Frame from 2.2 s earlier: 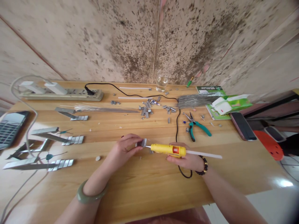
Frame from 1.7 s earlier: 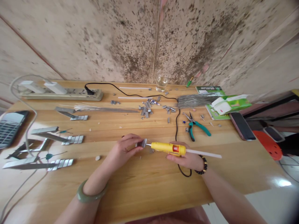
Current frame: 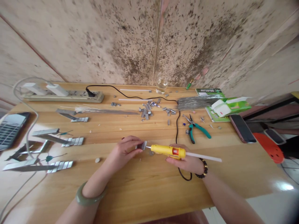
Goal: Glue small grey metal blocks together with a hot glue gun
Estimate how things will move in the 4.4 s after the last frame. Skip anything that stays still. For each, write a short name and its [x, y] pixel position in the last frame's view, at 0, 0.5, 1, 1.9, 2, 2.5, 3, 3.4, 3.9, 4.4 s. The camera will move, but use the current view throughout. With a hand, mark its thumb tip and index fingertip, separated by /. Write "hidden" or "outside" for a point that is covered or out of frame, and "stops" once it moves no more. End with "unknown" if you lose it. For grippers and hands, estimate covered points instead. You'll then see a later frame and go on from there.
yellow hot glue gun: [169, 151] [169, 150] [169, 150] [164, 148] [164, 147] [175, 149] [176, 147] stops
strip of joined grey metal blocks: [142, 146] [141, 146] [141, 146] [137, 141] [136, 141] [139, 144] [140, 148] stops
small grey metal block: [152, 153] [152, 153] [152, 153] [152, 153] [152, 153] [152, 153] [151, 150] [148, 147] stops
left hand: [141, 149]/[144, 143] [141, 149]/[144, 143] [142, 149]/[144, 143] [138, 143]/[139, 139] [138, 143]/[139, 140] [139, 146]/[141, 144] [141, 150]/[142, 147] stops
right hand: [167, 158]/[167, 158] [166, 158]/[167, 158] [166, 158]/[166, 156] [165, 156]/[166, 151] [168, 155]/[169, 150] [181, 157]/[178, 151] [154, 152]/[150, 147] [151, 150]/[147, 144] stops

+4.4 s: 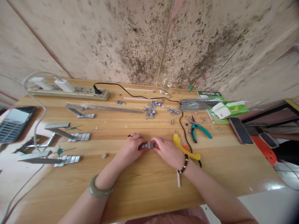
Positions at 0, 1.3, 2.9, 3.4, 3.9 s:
small grey metal block: [152, 145] hidden hidden hidden [191, 151]

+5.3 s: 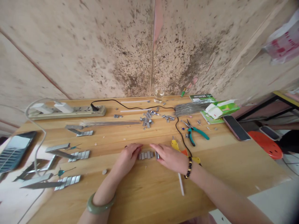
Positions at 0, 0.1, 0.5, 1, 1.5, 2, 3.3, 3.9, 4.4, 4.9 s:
strip of joined grey metal blocks: [146, 155] [145, 155] [146, 155] [146, 155] [138, 144] [132, 144] stops
small grey metal block: [157, 156] [157, 156] [157, 156] [153, 156] [152, 160] [152, 154] [146, 154] hidden hidden hidden
left hand: [139, 148]/[144, 147] [140, 149]/[144, 147] [141, 150]/[144, 147] [146, 158]/[147, 155] [138, 147]/[137, 143] [147, 155]/[151, 151] [146, 153]/[147, 155] [142, 148]/[143, 146] [139, 146]/[140, 144] [138, 147]/[140, 144]
right hand: [159, 159]/[149, 146] [158, 160]/[150, 146] [158, 160]/[150, 146] [155, 162]/[151, 158] [153, 165]/[149, 158] [154, 160]/[151, 146] [159, 155]/[149, 146] [154, 160]/[145, 153] [148, 168]/[137, 159] [147, 171]/[134, 163]

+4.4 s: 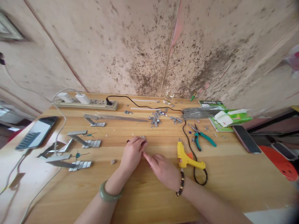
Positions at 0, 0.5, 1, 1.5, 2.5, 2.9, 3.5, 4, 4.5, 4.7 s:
yellow hot glue gun: [184, 157] [184, 157] [184, 157] [184, 157] [184, 157] [184, 157] [183, 157] [177, 151] [172, 150] [175, 151]
left hand: [146, 142]/[147, 140] [146, 143]/[147, 141] [147, 143]/[148, 141] [147, 143]/[149, 142] [150, 147]/[151, 147] [152, 150]/[154, 149] [153, 151]/[154, 150] [153, 152]/[154, 153] [152, 150]/[153, 150] [152, 149]/[153, 148]
right hand: [153, 164]/[143, 154] [151, 167]/[140, 157] [155, 165]/[146, 154] [151, 164]/[141, 154] [220, 196]/[201, 181] [225, 197]/[222, 203] [195, 166]/[189, 156] [188, 156]/[179, 146] [173, 154]/[171, 150] [175, 155]/[174, 152]

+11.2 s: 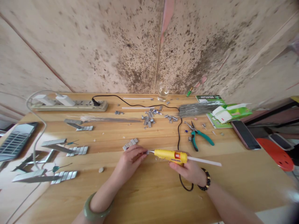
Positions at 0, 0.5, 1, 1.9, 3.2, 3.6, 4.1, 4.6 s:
small grey metal block: [148, 152] [148, 152] [147, 151] [148, 152] [139, 144] [142, 146] [152, 156] [153, 159]
left hand: [145, 154]/[148, 152] [145, 154]/[147, 152] [145, 154]/[147, 152] [145, 153]/[147, 152] [138, 147]/[138, 145] [140, 149]/[142, 147] [149, 158]/[151, 157] [150, 161]/[149, 162]
right hand: [170, 163]/[169, 163] [170, 162]/[169, 163] [170, 164]/[170, 165] [170, 165]/[170, 166] [167, 155]/[168, 152] [177, 154]/[174, 142] [186, 147]/[178, 138] [155, 122]/[151, 119]

